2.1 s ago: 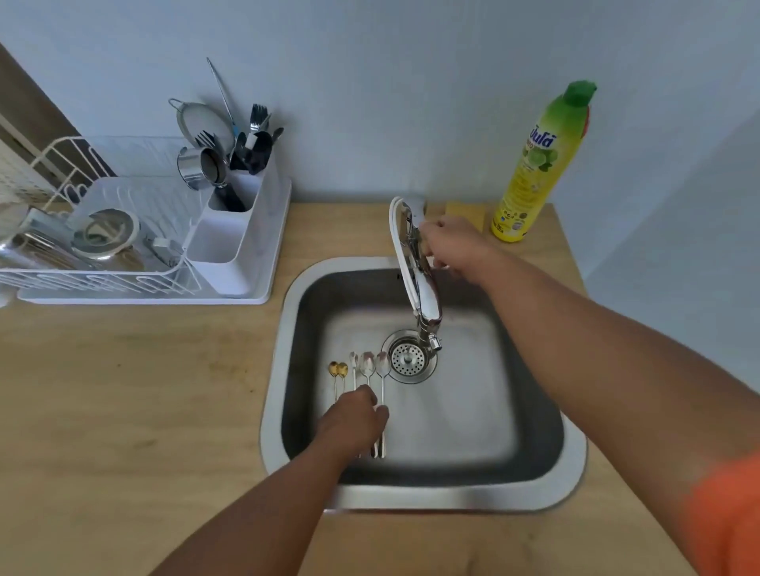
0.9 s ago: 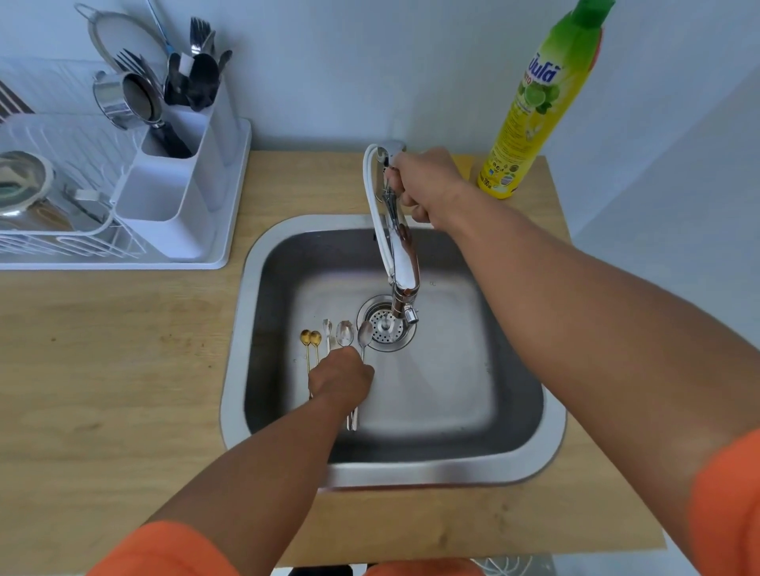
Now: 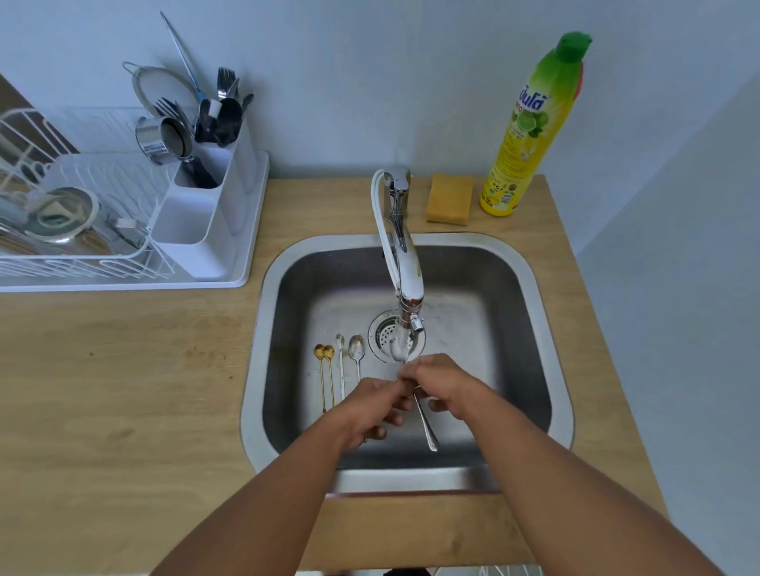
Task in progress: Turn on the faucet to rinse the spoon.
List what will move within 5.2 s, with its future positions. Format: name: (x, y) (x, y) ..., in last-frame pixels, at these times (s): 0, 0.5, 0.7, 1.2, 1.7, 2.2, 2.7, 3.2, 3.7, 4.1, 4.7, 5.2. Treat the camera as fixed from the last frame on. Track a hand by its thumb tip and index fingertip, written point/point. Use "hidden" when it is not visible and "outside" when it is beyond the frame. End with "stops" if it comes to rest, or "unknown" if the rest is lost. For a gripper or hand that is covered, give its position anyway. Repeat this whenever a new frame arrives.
silver spoon: (414, 392) (429, 390) (437, 392) (442, 379) (427, 388) (433, 387) (433, 386) (438, 383) (435, 382) (429, 381) (433, 368) (428, 367)
left hand: (409, 384)/(413, 400) (408, 344)/(398, 344) (408, 338)/(406, 346) (396, 344)/(400, 344) (395, 330)/(401, 341) (398, 327)/(405, 342) (408, 342)/(409, 338) (409, 341)/(412, 337) (394, 331)/(415, 339) (396, 327)/(412, 330) (387, 324)/(407, 336) (414, 325)/(408, 343)
right hand: (400, 375)/(399, 377) (407, 370)/(408, 376) (417, 375)/(420, 380) (419, 363)/(417, 371) (412, 365)/(409, 374) (413, 365)/(411, 375) (412, 367)/(411, 378) (418, 360)/(416, 372) (422, 360)/(417, 370) (415, 358)/(409, 370) (423, 357)/(417, 369) (421, 355)/(415, 367)

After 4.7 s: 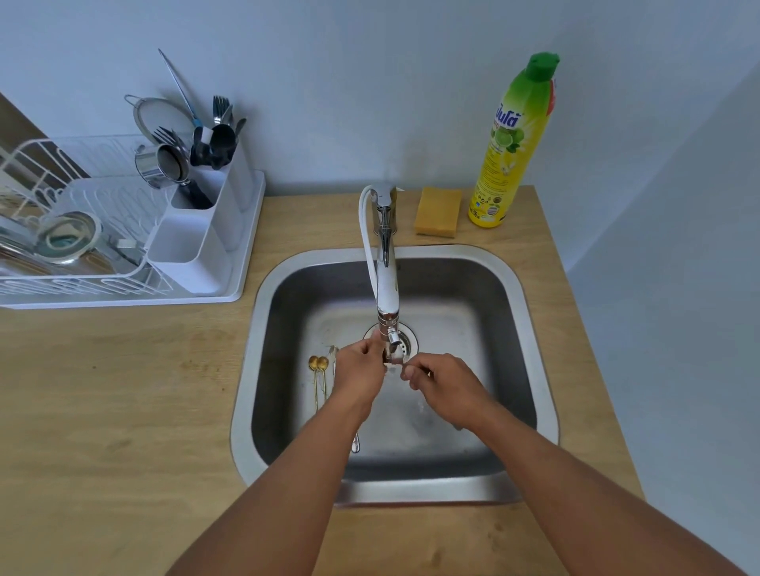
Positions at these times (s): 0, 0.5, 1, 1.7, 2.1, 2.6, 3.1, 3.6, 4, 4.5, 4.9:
silver spoon: (419, 379) (414, 378) (419, 392) (415, 399) (400, 387) (402, 362) (394, 365) (386, 359) (391, 362) (404, 352) (411, 361)
left hand: (375, 336)/(393, 348) (400, 337)/(395, 355) (374, 336)/(407, 341) (381, 335)/(394, 347) (382, 353)/(395, 357) (400, 377)/(403, 391) (391, 368)/(401, 373) (381, 367)/(396, 375) (394, 357)/(394, 360) (397, 386)/(401, 394) (397, 399)/(411, 405)
right hand: (409, 368)/(404, 381) (407, 366)/(402, 379) (403, 365)/(397, 380) (404, 368)/(396, 385) (397, 355)/(387, 364) (413, 337)/(401, 344) (404, 339)/(392, 350) (396, 332)/(384, 341) (392, 344)/(384, 353) (405, 330)/(399, 338) (408, 335)/(408, 348)

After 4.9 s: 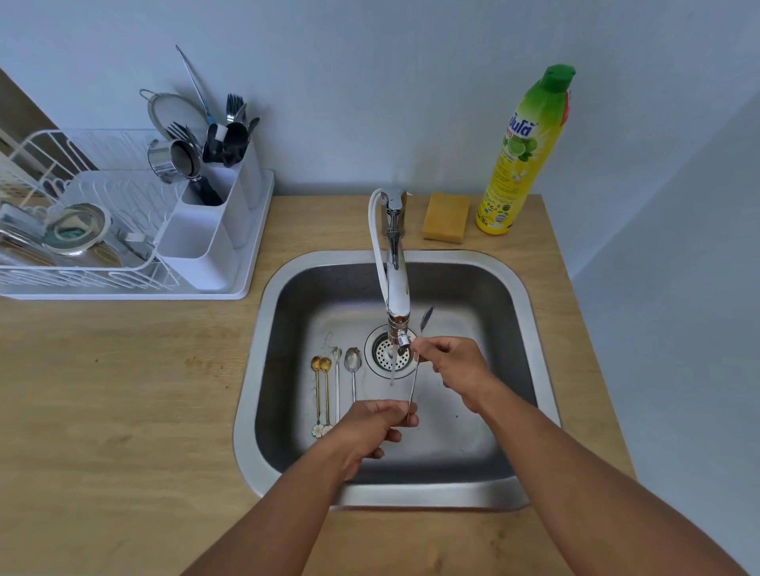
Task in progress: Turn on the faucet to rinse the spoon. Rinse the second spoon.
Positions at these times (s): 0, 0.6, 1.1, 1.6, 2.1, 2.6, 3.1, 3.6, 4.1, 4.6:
silver spoon: (417, 365) (441, 384) (442, 386) (440, 385) (437, 387) (439, 394) stops
silver spoon: (354, 393) (354, 393) (358, 391) (363, 391) (370, 394) (399, 390) (417, 399) (435, 400) (419, 394) (417, 395)
left hand: (402, 403)/(415, 409) (356, 389)/(355, 400) (359, 387)/(352, 397) (362, 386)/(349, 396) (364, 387)/(358, 401) (396, 376)/(397, 385) (390, 372)/(390, 372) (386, 342)/(398, 352) (390, 359)/(404, 353) (385, 339)/(400, 339)
right hand: (414, 339)/(413, 352) (438, 364)/(447, 375) (434, 373)/(444, 376) (430, 370)/(444, 374) (429, 371)/(444, 376) (414, 353)/(414, 373) (404, 376)/(405, 383) (411, 372)/(414, 384) (402, 363)/(404, 372) (405, 362)/(405, 376)

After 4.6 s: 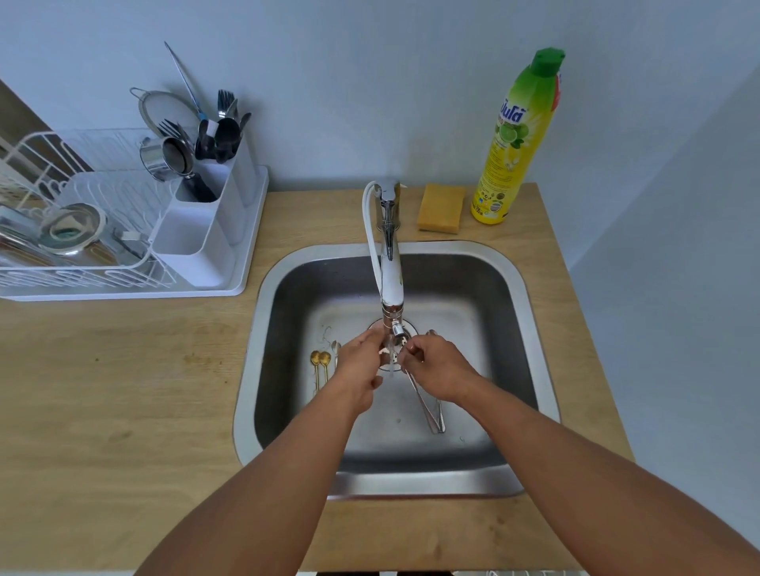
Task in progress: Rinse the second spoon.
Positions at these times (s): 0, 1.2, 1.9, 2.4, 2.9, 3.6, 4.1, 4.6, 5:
silver spoon: (413, 384) (437, 397) (433, 406) (428, 402) (430, 396) (430, 396) (429, 389) (423, 397) (427, 388)
left hand: (382, 330)/(397, 330) (387, 348)/(401, 356) (404, 358)/(405, 352) (402, 356)/(405, 360) (387, 342)/(402, 344) (386, 343)/(405, 350) (382, 335)/(397, 342) (393, 334)/(397, 339) (384, 343)/(396, 346)
right hand: (403, 354)/(403, 367) (414, 373)/(415, 385) (416, 382)/(417, 397) (408, 374)/(410, 388) (404, 369)/(405, 385) (408, 368)/(408, 388) (410, 360)/(407, 374) (405, 363)/(402, 381) (407, 354)/(403, 372)

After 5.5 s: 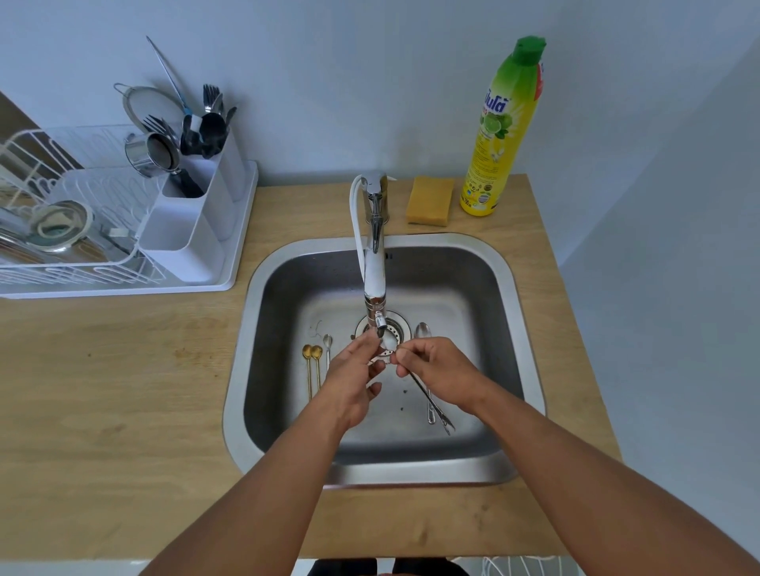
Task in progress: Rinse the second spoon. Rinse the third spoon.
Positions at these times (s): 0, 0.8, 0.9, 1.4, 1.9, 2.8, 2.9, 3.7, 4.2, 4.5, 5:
silver spoon: (418, 382) (415, 388) (408, 383) (415, 383) (388, 363) (380, 359) (385, 350) (371, 364) (389, 366) (440, 354) (444, 370)
left hand: (377, 336)/(385, 338) (388, 323)/(391, 337) (374, 321)/(386, 328) (379, 333)/(381, 323) (382, 342)/(391, 347) (380, 348)/(392, 357) (380, 359)/(391, 365) (376, 352)/(382, 360) (391, 388)/(407, 397) (374, 390)/(375, 391) (334, 388)/(330, 398)
right hand: (398, 351)/(395, 369) (392, 364)/(389, 379) (390, 367)/(386, 382) (394, 350)/(384, 362) (390, 335)/(384, 341) (387, 333)/(378, 342) (392, 320)/(385, 330) (375, 340)/(366, 343) (381, 337)/(377, 344) (435, 333)/(433, 344) (440, 355)/(445, 364)

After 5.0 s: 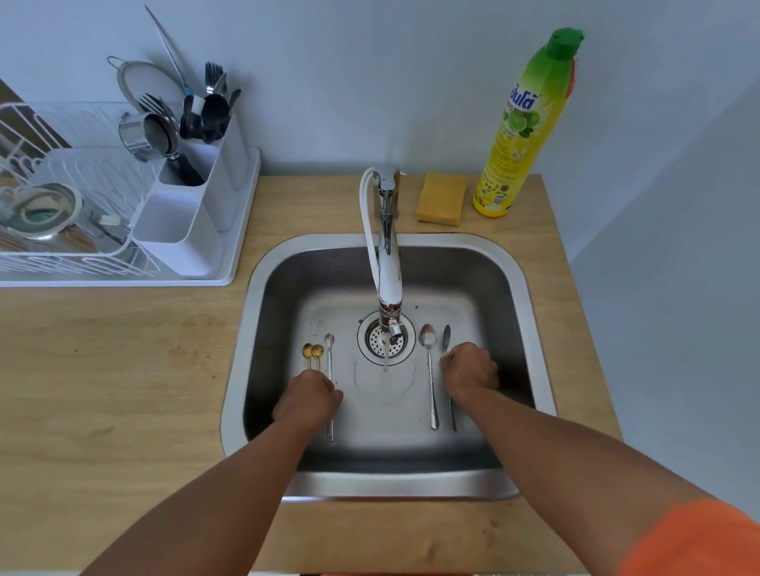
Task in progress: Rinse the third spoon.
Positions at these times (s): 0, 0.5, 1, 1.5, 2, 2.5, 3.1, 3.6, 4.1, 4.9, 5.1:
slim silver spoon with small bowl: (330, 387) (330, 387) (335, 382) (353, 378) (386, 394) (419, 404) (432, 391) (424, 397) (405, 392) (431, 394) (444, 390)
left hand: (336, 391)/(332, 401) (336, 386)/(327, 401) (334, 382)/(327, 392) (343, 383)/(336, 390) (386, 382)/(375, 379) (384, 338)/(388, 345) (380, 332)/(394, 340) (393, 326)/(395, 342) (390, 323)/(396, 331) (385, 348)/(386, 339) (382, 350)/(383, 350)
right hand: (445, 359)/(450, 368) (441, 359)/(450, 365) (440, 350)/(451, 351) (377, 366)/(375, 375) (389, 366)/(387, 377) (402, 376)/(401, 386) (406, 361)/(408, 376) (401, 365)/(402, 373) (396, 372)/(395, 372) (409, 371)/(410, 375) (414, 370)/(412, 372)

